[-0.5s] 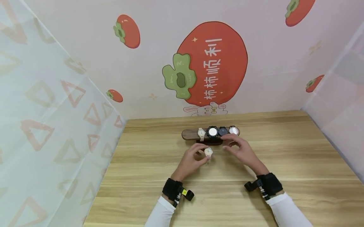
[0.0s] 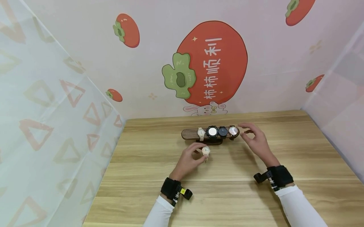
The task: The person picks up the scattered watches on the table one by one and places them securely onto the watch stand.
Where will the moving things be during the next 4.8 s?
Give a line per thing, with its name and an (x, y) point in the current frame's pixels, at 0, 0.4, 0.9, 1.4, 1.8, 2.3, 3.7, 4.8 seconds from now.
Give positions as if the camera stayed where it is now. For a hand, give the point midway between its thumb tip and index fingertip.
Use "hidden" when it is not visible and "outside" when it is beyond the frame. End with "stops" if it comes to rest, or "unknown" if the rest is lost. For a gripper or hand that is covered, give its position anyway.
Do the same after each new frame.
cream watch with a white dial: (206, 151) (202, 149) (195, 148) (188, 145) (184, 144) (180, 139) (182, 133) (187, 133)
left hand: (205, 152) (201, 150) (194, 148) (187, 146) (182, 145) (179, 140) (181, 133) (185, 133)

